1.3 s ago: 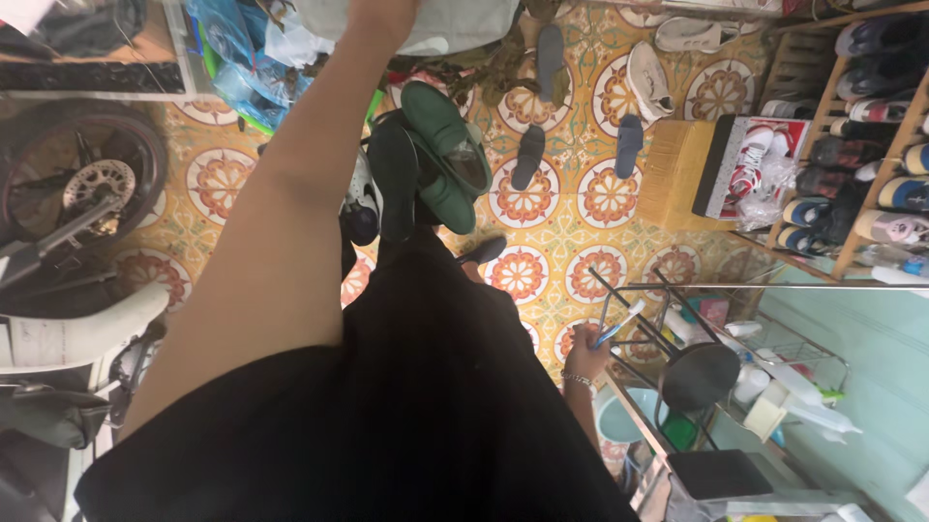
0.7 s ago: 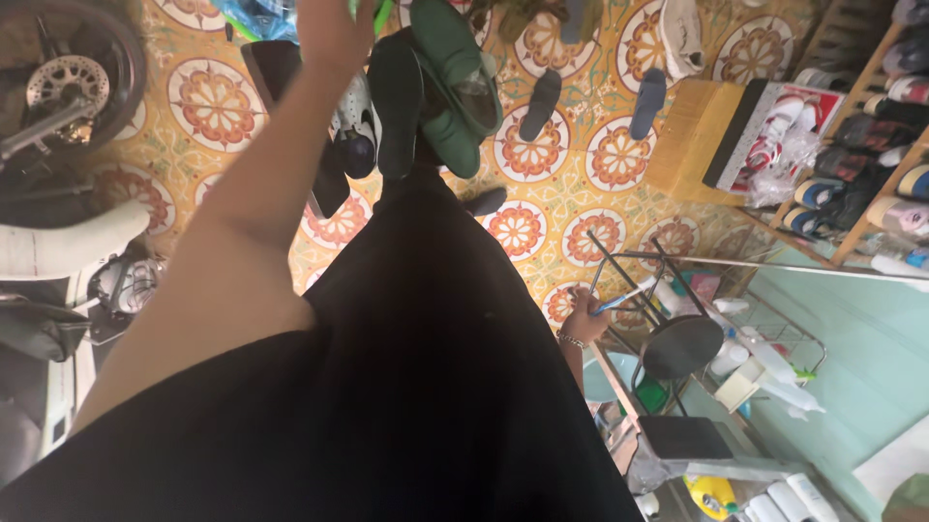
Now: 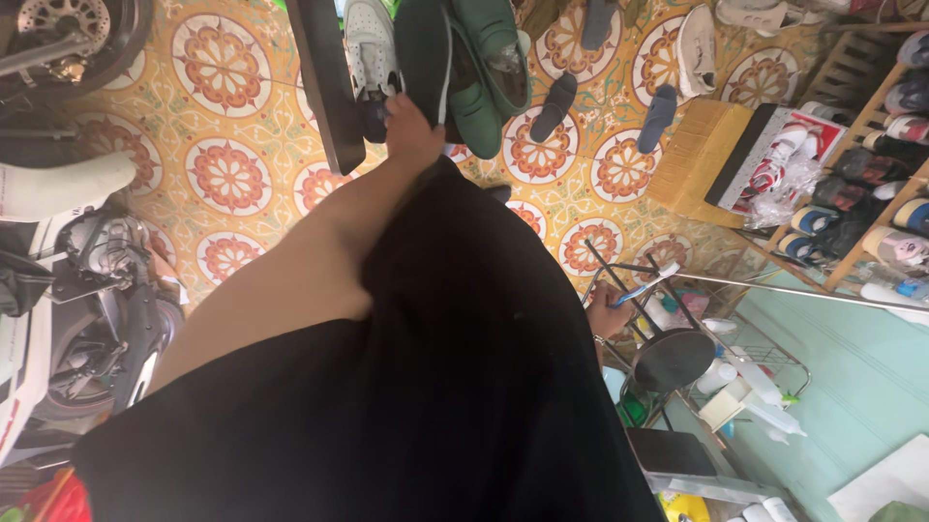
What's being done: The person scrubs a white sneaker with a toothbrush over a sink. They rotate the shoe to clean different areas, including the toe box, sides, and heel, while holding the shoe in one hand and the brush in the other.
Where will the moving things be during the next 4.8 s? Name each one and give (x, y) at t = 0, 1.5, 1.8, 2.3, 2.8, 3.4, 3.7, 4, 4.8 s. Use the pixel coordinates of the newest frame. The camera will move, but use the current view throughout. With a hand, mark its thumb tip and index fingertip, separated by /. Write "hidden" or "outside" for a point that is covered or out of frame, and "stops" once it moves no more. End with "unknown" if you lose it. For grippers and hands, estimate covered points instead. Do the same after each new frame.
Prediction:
blue and white toothbrush: (644, 286) (805, 229) (773, 254) (774, 304) (821, 286) (791, 414) (853, 449) (793, 428) (761, 365)
white sneaker with black swoosh: (372, 55) (256, 92) (269, 110) (421, 42) (921, 248) outside outside (927, 374) (866, 344)
white sneaker with black swoosh: (424, 55) (827, 188) (802, 175) (838, 215) (827, 244) (891, 412) outside outside hidden
left hand: (443, 128)/(404, 96) (284, 148)/(269, 115) (285, 163)/(243, 114) (425, 45)/(388, 31) (719, 258)/(751, 218) (787, 404)/(808, 375) (754, 366)/(763, 338) (753, 354)/(759, 326) (717, 334)/(705, 329)
right hand: (607, 271)/(607, 279) (727, 216)/(750, 177) (718, 228)/(722, 247) (716, 255)/(730, 280) (771, 240)/(796, 252) (753, 374)/(767, 382) (833, 467)/(816, 454) (793, 449)/(800, 449) (764, 365)/(762, 370)

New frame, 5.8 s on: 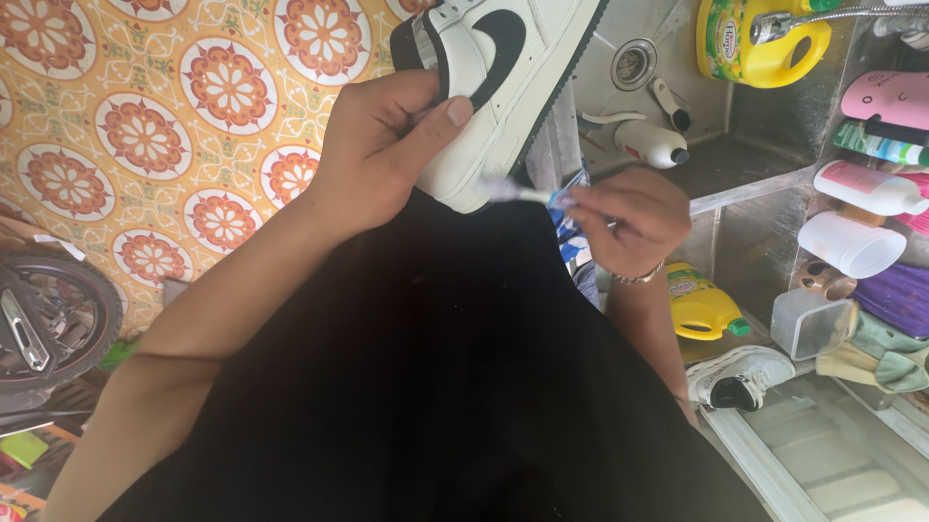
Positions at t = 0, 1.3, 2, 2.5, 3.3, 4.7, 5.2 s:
blue and white toothbrush: (555, 199) (595, 140) (603, 136) (534, 186) (524, 196) (578, 123) (558, 103)
white sneaker with black swoosh: (501, 80) (490, 86) (481, 97) (461, 77) (456, 73) (400, 47) (405, 40)
left hand: (461, 107)/(474, 117) (440, 129)/(432, 150) (428, 136)/(413, 161) (434, 92)/(408, 144) (437, 76)/(418, 127) (383, 76)/(370, 23) (387, 76)/(377, 14)
right hand: (572, 193)/(585, 181) (594, 151)/(611, 147) (600, 148)/(613, 151) (557, 184)/(567, 177) (547, 187)/(554, 185) (583, 132)/(588, 128) (558, 113)/(569, 122)

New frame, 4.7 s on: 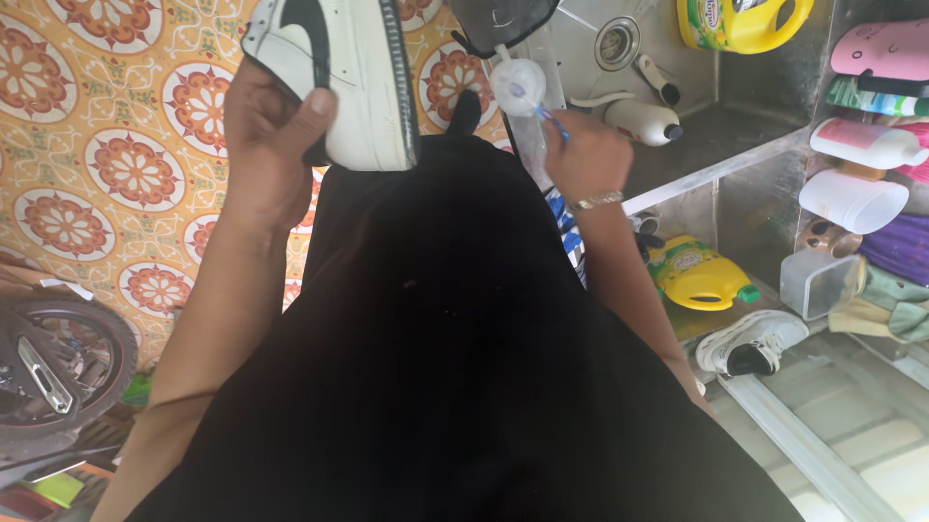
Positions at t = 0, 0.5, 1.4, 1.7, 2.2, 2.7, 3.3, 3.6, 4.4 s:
blue and white toothbrush: (544, 113) (524, 95) (585, 143) (545, 178) (613, 130) (584, 154) (646, 125) (656, 125) (593, 160)
white sneaker with black swoosh: (345, 61) (352, 53) (476, 80) (477, 93) (471, 99) (469, 103) (474, 112) (473, 116) (463, 124)
left hand: (332, 92)/(312, 40) (338, 90)/(320, 29) (435, 94)/(441, 74) (439, 101)/(446, 82) (427, 111)/(433, 84) (424, 112)/(428, 90) (421, 134)/(417, 119) (413, 146)/(407, 133) (404, 146)/(402, 130)
right hand: (551, 122)/(555, 118) (525, 105)/(538, 113) (594, 158)/(611, 148) (560, 182)/(578, 183) (622, 138)/(633, 138) (599, 162)/(609, 176) (654, 135)/(664, 143) (655, 142)/(666, 157) (616, 161)/(631, 173)

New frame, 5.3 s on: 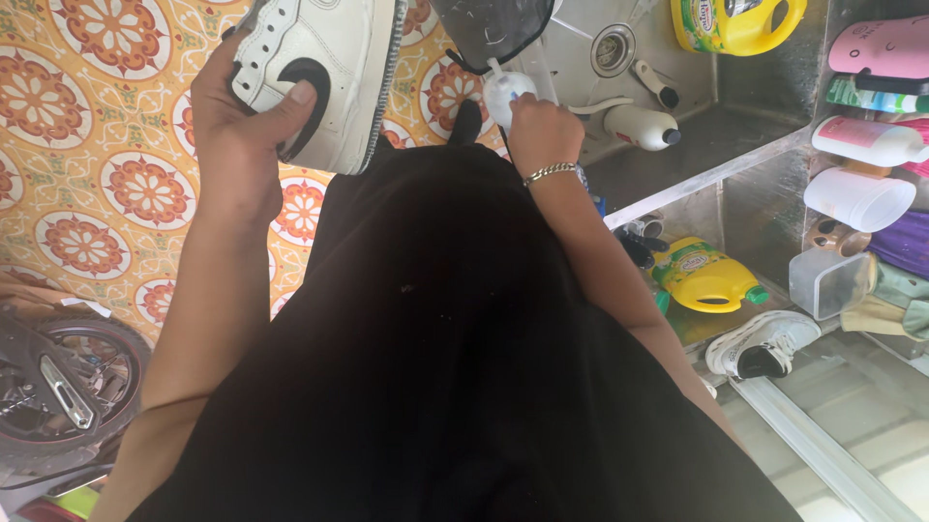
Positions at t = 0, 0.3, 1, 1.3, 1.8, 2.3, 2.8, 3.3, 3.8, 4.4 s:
blue and white toothbrush: (515, 96) (518, 100) (632, 141) (622, 164) (635, 140) (574, 164) (553, 129) (524, 104) (529, 84) (508, 107)
white sneaker with black swoosh: (327, 65) (334, 63) (454, 109) (449, 135) (443, 145) (428, 122) (382, 81) (276, 100) (308, 92) (343, 74)
left hand: (311, 90)/(285, 22) (317, 77)/(299, 30) (402, 127)/(390, 112) (399, 152)/(387, 143) (394, 165)/(382, 156) (387, 132)/(375, 116) (342, 76)/(335, 64) (256, 92)/(265, 51) (269, 83)/(289, 60) (314, 88)/(305, 55)
right hand: (511, 103)/(525, 114) (521, 101)/(534, 109) (639, 154)/(654, 144) (639, 164)/(657, 164) (640, 151)/(660, 153) (597, 162)/(607, 168) (569, 137)/(578, 138) (523, 116)/(537, 123) (528, 88)/(545, 101) (508, 112)/(517, 111)

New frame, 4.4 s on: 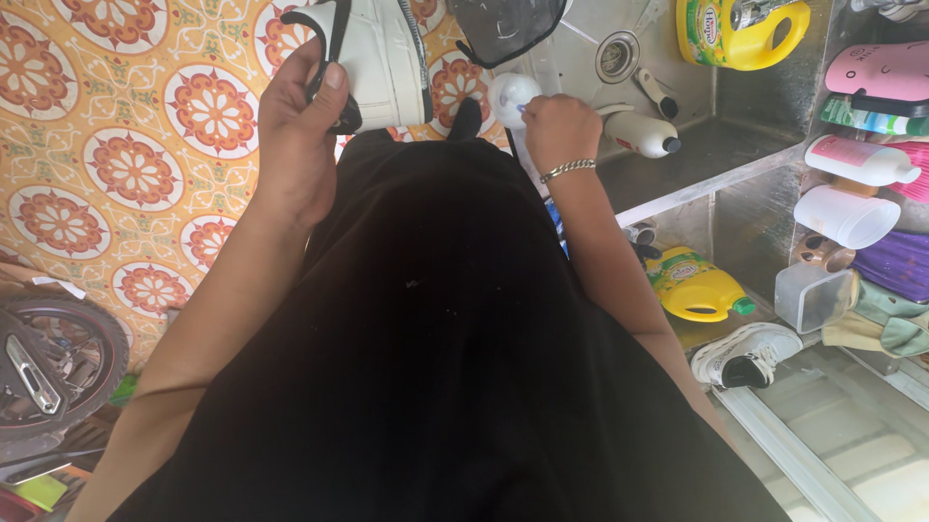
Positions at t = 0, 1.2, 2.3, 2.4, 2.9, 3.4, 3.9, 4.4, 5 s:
blue and white toothbrush: (521, 107) (553, 167) (515, 149) (529, 134) (610, 80) (554, 128) (558, 113) (580, 152) (614, 121)
white sneaker with black swoosh: (366, 61) (424, 87) (367, 110) (362, 111) (365, 94) (309, 42) (330, 32) (369, 78) (449, 132)
left hand: (338, 73)/(327, 39) (419, 158)/(420, 102) (368, 141)/(365, 103) (367, 137)/(366, 102) (371, 180)/(343, 123) (326, 101)/(303, 74) (363, 119)/(323, 95) (348, 15)/outside (483, 69)/(481, 75)
right hand: (520, 112)/(529, 112) (558, 172)/(571, 156) (527, 146)/(540, 139) (538, 135)/(547, 121) (624, 97)/(629, 85) (554, 136)/(564, 144) (564, 131)/(560, 124) (584, 160)/(599, 149) (628, 136)/(635, 129)

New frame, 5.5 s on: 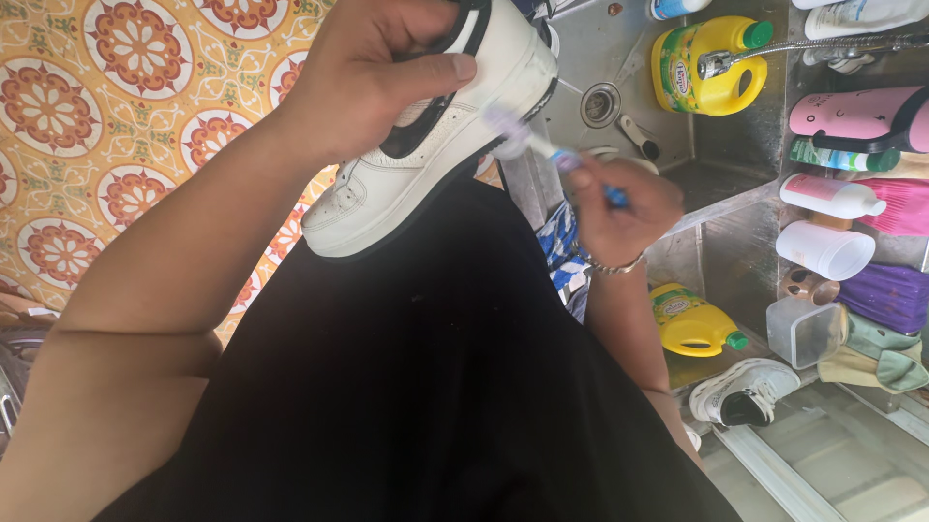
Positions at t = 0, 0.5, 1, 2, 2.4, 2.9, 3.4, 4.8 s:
blue and white toothbrush: (563, 158) (569, 148) (552, 158) (548, 155) (521, 138) (554, 153) (542, 180) (536, 167)
white sneaker with black swoosh: (436, 130) (424, 131) (423, 131) (359, 89) (339, 67) (353, 89) (444, 109) (424, 119)
left hand: (469, 67)/(454, 81) (455, 69)/(456, 76) (465, 35)/(439, 53) (331, 56)/(308, 19) (319, 58)/(297, 41) (303, 17)/(297, 13) (429, 27)/(431, 62) (406, 26)/(384, 80)
right hand: (573, 165)/(586, 159) (582, 158)/(592, 163) (563, 162)/(572, 160) (557, 161)/(568, 158) (526, 142)/(532, 147) (560, 161)/(571, 154) (557, 185)/(559, 177) (543, 179)/(557, 172)

